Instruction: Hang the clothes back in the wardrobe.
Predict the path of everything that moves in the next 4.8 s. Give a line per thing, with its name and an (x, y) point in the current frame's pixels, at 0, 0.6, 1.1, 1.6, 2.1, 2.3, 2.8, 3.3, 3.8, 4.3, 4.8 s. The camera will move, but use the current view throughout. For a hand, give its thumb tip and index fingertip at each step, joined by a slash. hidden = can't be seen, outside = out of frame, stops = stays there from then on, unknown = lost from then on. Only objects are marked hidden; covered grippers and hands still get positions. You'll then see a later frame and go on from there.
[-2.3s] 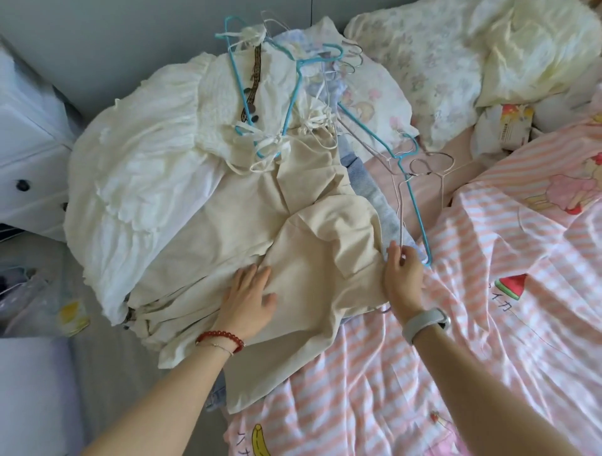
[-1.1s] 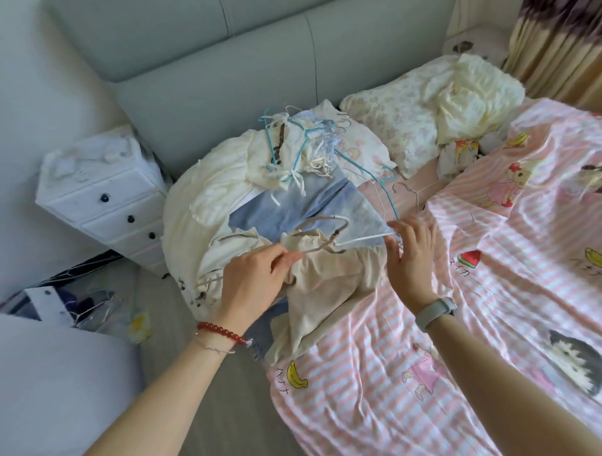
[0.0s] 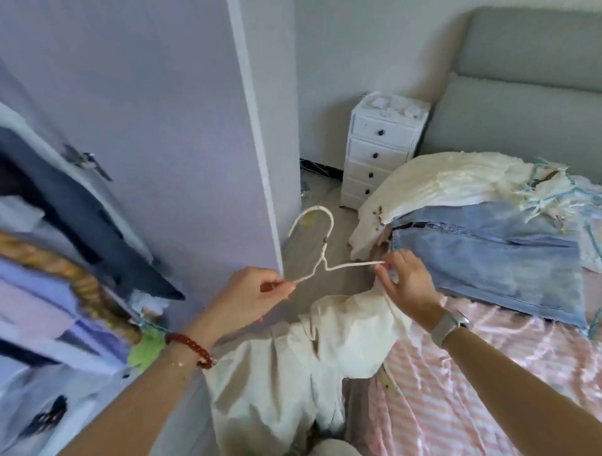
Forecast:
beige trousers on white hanger: (296, 367) (109, 378) outside outside outside outside outside hidden hidden hidden hidden
blue jeans on blue hanger: (489, 254) (489, 254) (489, 254) (489, 254) (489, 254) (489, 254) (489, 254) (489, 254) (489, 254) (489, 254) (455, 268)
left hand: (292, 282)/(280, 304) outside outside unknown
right hand: (377, 262)/(384, 268) (152, 307)/(146, 309) outside outside outside outside (122, 243)/(119, 222) (392, 304)/(391, 286) (524, 295)/(531, 283) (580, 300)/(584, 303) (592, 294)/(585, 302)

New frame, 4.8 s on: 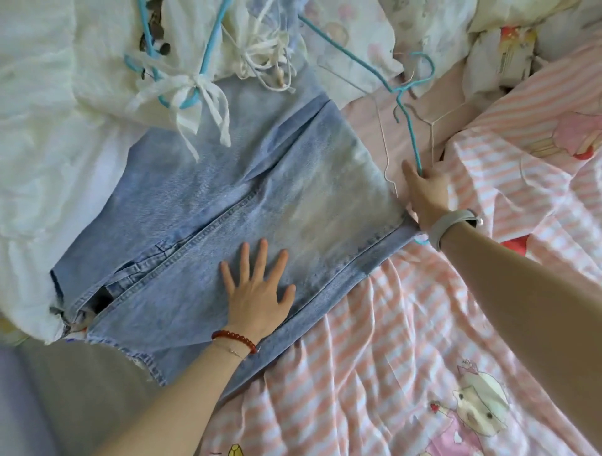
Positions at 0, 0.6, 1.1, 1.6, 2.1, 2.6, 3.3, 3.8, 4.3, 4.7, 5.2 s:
blue jeans on blue hanger: (245, 235) (259, 242) (294, 309) outside hidden hidden hidden hidden hidden hidden hidden
left hand: (292, 282)/(284, 244) (363, 118)/(365, 41) (460, 171)/(429, 163) unknown
right hand: (405, 163)/(408, 186) (459, 218)/(480, 262) (543, 311)/(547, 343) outside unknown

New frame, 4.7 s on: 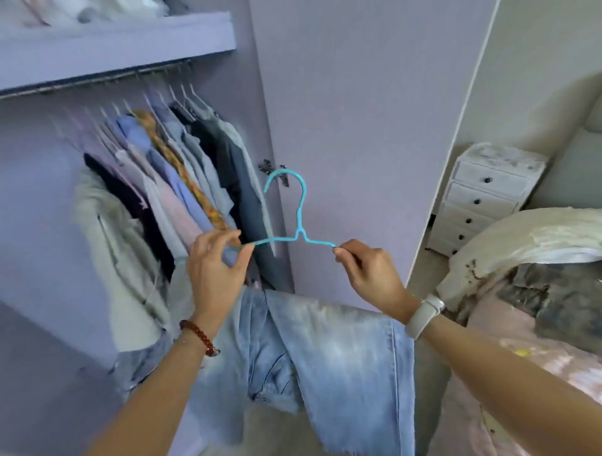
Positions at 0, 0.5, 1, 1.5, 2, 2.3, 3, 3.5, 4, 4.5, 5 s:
blue jeans on blue hanger: (296, 362) (208, 293) (217, 288) (234, 305) (170, 332) (130, 343) (30, 259) (73, 258) (77, 253) hidden hidden
left hand: (249, 247)/(239, 239) (171, 263)/(161, 268) (184, 238)/(178, 241) (167, 238)/(170, 243) (95, 273)/(104, 275) (8, 265)/outside outside outside (173, 231)/(173, 208) (450, 325)/(461, 307) (580, 301)/(590, 291)
right hand: (337, 248)/(339, 258) (226, 215)/(229, 228) (222, 204)/(224, 216) (201, 233)/(208, 243) (192, 263)/(191, 269) (105, 262)/(113, 269) (31, 174)/(24, 188) (55, 183)/(65, 177) (230, 225)/(225, 209) (526, 341)/(526, 323) outside

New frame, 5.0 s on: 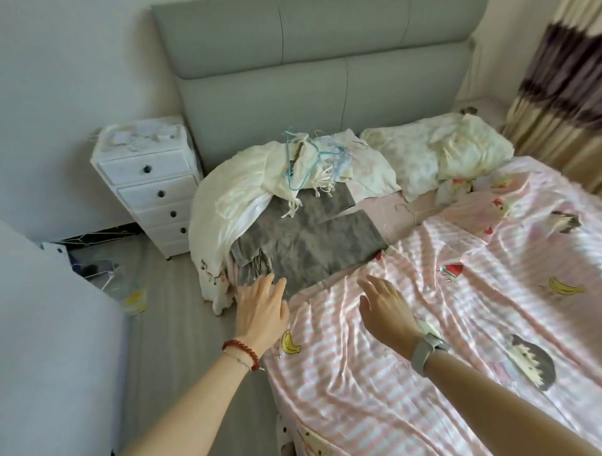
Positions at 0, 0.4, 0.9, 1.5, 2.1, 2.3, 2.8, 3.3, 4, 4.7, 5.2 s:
gray camouflage trousers on wire hanger: (306, 240) (306, 240) (304, 246) (310, 235) (314, 259) (313, 266) (310, 278) (315, 283) (336, 274) (315, 383) outside
left hand: (283, 300)/(282, 278) (288, 256)/(286, 242) (320, 271)/(315, 255) (319, 257)/(317, 248) (321, 244)/(320, 228) (323, 243)/(322, 229) (340, 230)/(340, 216) (342, 240)/(326, 239) (339, 216)/(324, 226) (172, 317)/(78, 267) outside
right hand: (362, 294)/(357, 276) (354, 245)/(355, 239) (376, 232)/(385, 236) (376, 231)/(370, 234) (388, 290)/(379, 294) (389, 299)/(383, 303) (382, 272)/(386, 283) (401, 287)/(402, 291) (442, 257)/(438, 262) (394, 223)/(382, 209) outside

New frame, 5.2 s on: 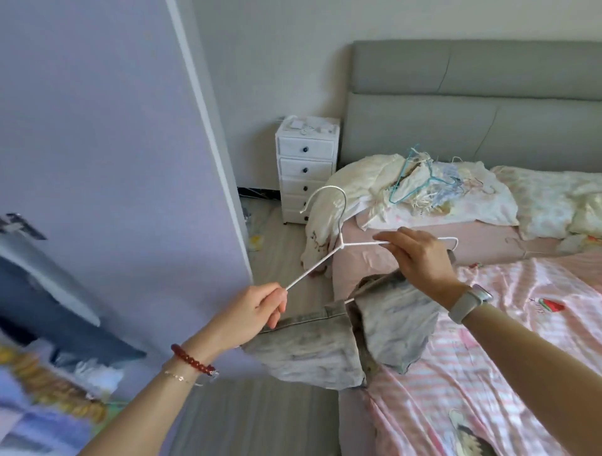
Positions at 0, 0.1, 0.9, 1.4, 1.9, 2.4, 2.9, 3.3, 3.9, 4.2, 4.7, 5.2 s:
gray camouflage trousers on wire hanger: (353, 334) (318, 356) outside outside outside outside outside hidden hidden hidden hidden hidden
left hand: (283, 288)/(280, 313) (243, 318)/(239, 345) unknown
right hand: (382, 240)/(376, 236) (351, 258)/(345, 256) outside unknown

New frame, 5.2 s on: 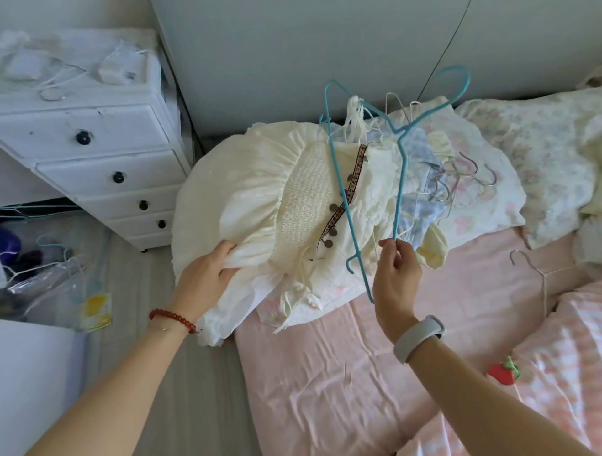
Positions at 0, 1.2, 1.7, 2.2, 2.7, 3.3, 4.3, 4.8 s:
white strappy dress on blue hanger: (259, 216) outside outside outside outside outside outside outside

